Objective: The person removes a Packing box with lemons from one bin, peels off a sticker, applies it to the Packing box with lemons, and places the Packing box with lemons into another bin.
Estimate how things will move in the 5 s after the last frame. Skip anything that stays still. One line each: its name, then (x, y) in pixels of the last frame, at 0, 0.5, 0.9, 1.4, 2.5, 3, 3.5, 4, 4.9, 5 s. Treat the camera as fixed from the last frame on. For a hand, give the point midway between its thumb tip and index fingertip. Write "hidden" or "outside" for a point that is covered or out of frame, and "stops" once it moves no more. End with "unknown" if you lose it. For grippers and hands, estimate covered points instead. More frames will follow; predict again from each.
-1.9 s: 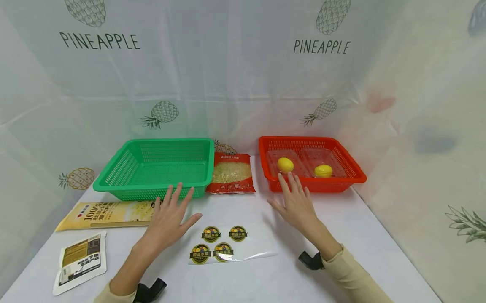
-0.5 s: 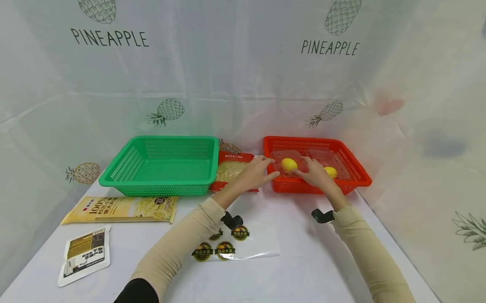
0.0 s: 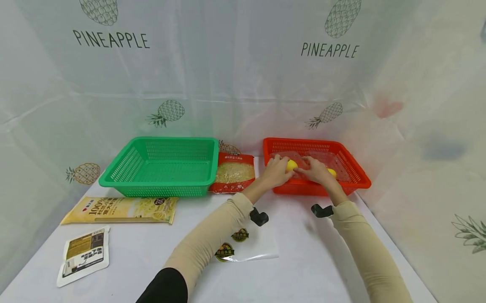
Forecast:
clear plastic box with a lemon: (289, 163) (290, 163) (290, 163) (290, 163) (291, 160) (294, 156) (291, 154) (284, 154) (265, 170) (262, 171)
left hand: (294, 169) (296, 169) (294, 169) (294, 175) (296, 170) (292, 155) (286, 147) (277, 146) (249, 162) (245, 163)
right hand: (302, 164) (302, 164) (302, 167) (301, 167) (305, 164) (306, 157) (307, 150) (306, 144) (288, 151) (286, 152)

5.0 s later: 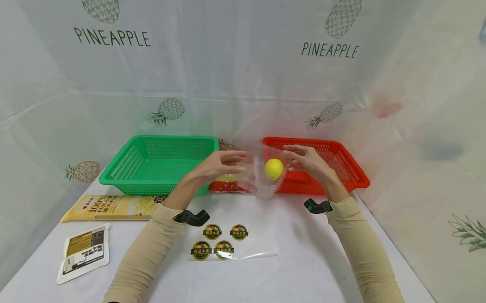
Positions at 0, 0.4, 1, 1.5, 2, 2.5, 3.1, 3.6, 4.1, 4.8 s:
clear plastic box with a lemon: (263, 170) (256, 175) (248, 185) (246, 194) (245, 198) (246, 201) (248, 202) (243, 202) stops
left hand: (246, 162) (235, 167) (223, 171) (221, 176) (221, 180) (220, 186) (222, 192) (221, 191) stops
right hand: (286, 151) (279, 159) (275, 176) (274, 189) (274, 197) (272, 200) (273, 202) (267, 203) stops

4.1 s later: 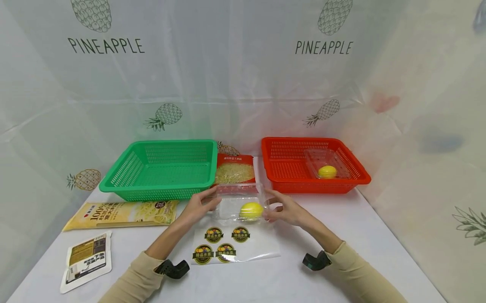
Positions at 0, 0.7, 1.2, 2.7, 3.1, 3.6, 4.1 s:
round black and gold sticker: (241, 234) (241, 234) (241, 234) (240, 242) stops
white sticker backing sheet: (235, 244) (235, 244) (235, 244) (234, 250) (235, 254) stops
left hand: (218, 194) (218, 194) (218, 199) (219, 251) (221, 257) stops
right hand: (264, 204) (265, 204) (267, 206) (246, 246) stops

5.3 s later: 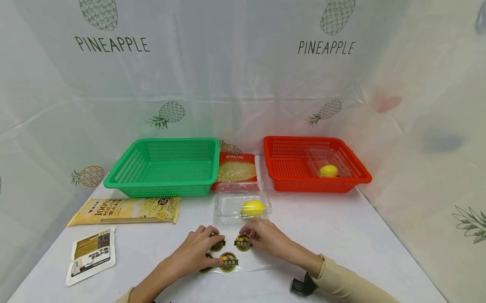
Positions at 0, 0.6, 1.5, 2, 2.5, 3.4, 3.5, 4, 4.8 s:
round black and gold sticker: (243, 242) (242, 242) (246, 223) (247, 206) (246, 199) (245, 192) stops
left hand: (224, 255) (223, 255) (226, 248) (234, 214) (240, 197) (239, 193) stops
right hand: (246, 241) (245, 239) (251, 222) (252, 204) (251, 196) (250, 190) (251, 190) (250, 192) (248, 193)

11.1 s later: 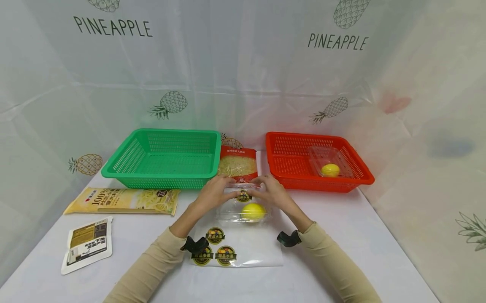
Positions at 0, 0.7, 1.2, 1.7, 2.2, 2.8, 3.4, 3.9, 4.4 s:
clear plastic box with a lemon: (243, 204) (242, 204) (242, 204) (242, 204) (243, 204) (244, 195) (240, 183) (236, 174) (226, 169)
round black and gold sticker: (243, 195) (243, 195) (243, 195) (243, 196) (244, 195) (245, 186) (241, 174) (239, 166) (225, 158)
left hand: (238, 190) (232, 189) (218, 198) (218, 201) (219, 201) (219, 192) (212, 177) (208, 166) (194, 156)
right hand: (250, 190) (255, 188) (266, 194) (268, 201) (268, 201) (271, 194) (267, 179) (264, 171) (249, 161)

